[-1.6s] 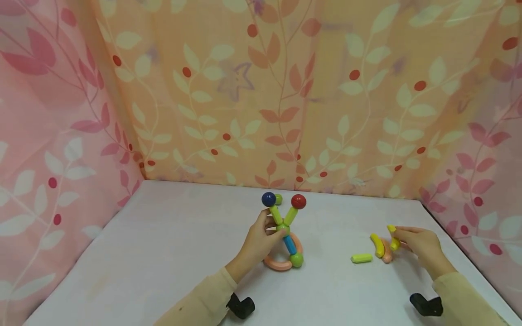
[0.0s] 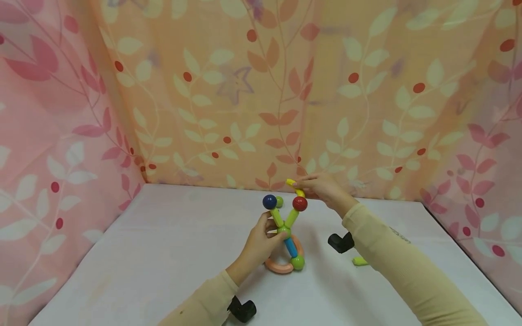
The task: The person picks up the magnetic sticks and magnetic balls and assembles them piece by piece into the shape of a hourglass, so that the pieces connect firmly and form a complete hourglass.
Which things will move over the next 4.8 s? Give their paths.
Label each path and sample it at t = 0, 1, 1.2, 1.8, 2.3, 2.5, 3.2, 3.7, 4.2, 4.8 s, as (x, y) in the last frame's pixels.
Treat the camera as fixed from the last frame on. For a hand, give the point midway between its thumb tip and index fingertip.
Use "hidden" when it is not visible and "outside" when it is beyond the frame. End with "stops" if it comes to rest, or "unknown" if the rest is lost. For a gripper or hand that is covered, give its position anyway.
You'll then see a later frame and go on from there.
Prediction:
yellow curved magnetic stick: (296, 187) (290, 190) (290, 192) (289, 196) (290, 198) (290, 198) (291, 199) (292, 199) (292, 199) (284, 197)
left hand: (282, 222) (270, 208) (270, 208) (272, 208) (272, 208) (272, 208) (272, 209) (273, 210) (272, 209) (269, 206)
right hand: (293, 183) (292, 189) (290, 191) (290, 195) (290, 196) (290, 197) (307, 199) (314, 227) (301, 260) (299, 256)

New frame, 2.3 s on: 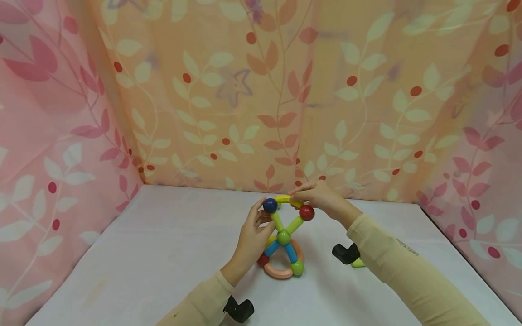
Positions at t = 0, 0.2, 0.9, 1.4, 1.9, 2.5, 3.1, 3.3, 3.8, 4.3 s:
yellow curved magnetic stick: (288, 199) (289, 200) (290, 200) (290, 200) (290, 201) (283, 199) (277, 196) stops
right hand: (289, 198) (289, 199) (305, 201) (312, 229) (299, 262) (297, 258) (298, 249) (301, 245) (344, 244) (357, 253)

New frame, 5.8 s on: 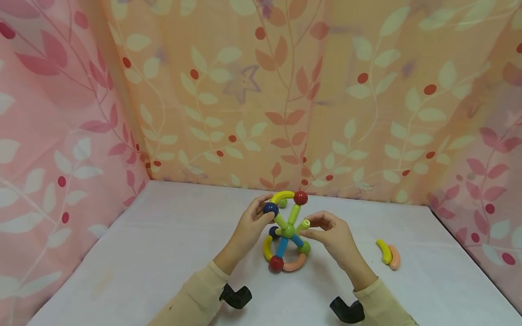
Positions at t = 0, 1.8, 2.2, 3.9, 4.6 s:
light green magnetic ball: (283, 203) (283, 203) (283, 203) hidden (320, 212)
right hand: (302, 226) (291, 205) unknown

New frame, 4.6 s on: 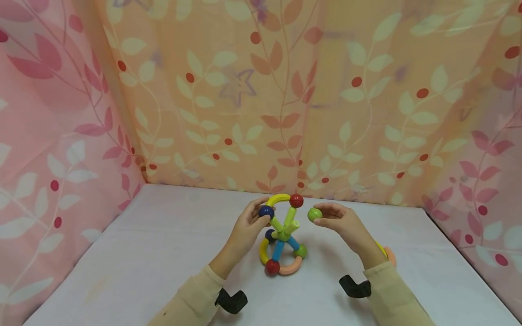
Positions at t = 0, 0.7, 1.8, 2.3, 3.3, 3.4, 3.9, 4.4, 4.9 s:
light green magnetic ball: (315, 215) (305, 217) (300, 219) stops
peach curved magnetic stick: (391, 256) (391, 256) (391, 256) (391, 256) (391, 256) (391, 256) (389, 259) (389, 259) (354, 222)
right hand: (313, 216) (301, 218) (310, 213) (359, 220) (401, 253) (402, 256) (391, 256) (388, 255) (353, 221)

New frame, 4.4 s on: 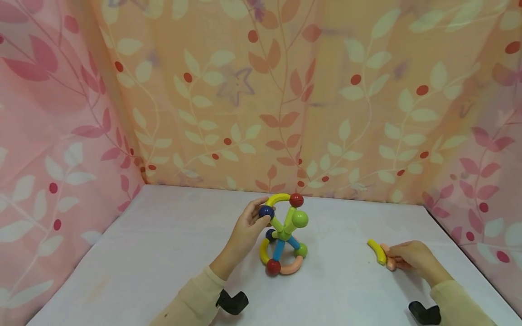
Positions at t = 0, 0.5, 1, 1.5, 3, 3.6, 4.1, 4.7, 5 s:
yellow curved magnetic stick: (278, 197) (278, 197) (278, 197) (277, 197) (277, 197) (276, 197) (270, 201) (266, 204) (265, 205)
light green magnetic ball: (300, 219) (300, 219) (301, 219) (302, 221) (304, 230) (304, 230) (308, 223) (309, 218) (309, 217)
peach curved magnetic stick: (390, 258) (354, 222) (321, 208) (312, 205) (309, 211) (310, 211) (304, 204) (299, 201) (298, 201)
right hand: (389, 254) (353, 220) (320, 205) (310, 204) (312, 206) (305, 251) (301, 244) (296, 238) (324, 230)

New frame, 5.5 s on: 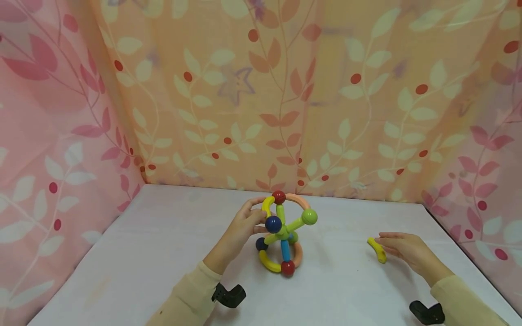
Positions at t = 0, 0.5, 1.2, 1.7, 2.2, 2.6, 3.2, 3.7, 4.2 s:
yellow curved magnetic stick: (378, 250) (375, 249) (370, 250) (344, 251) (320, 245) (308, 236) (296, 229) (296, 228) hidden
right hand: (378, 237) (376, 249) (371, 250) (342, 251) (320, 243) (306, 231) (296, 226) (295, 225) unknown

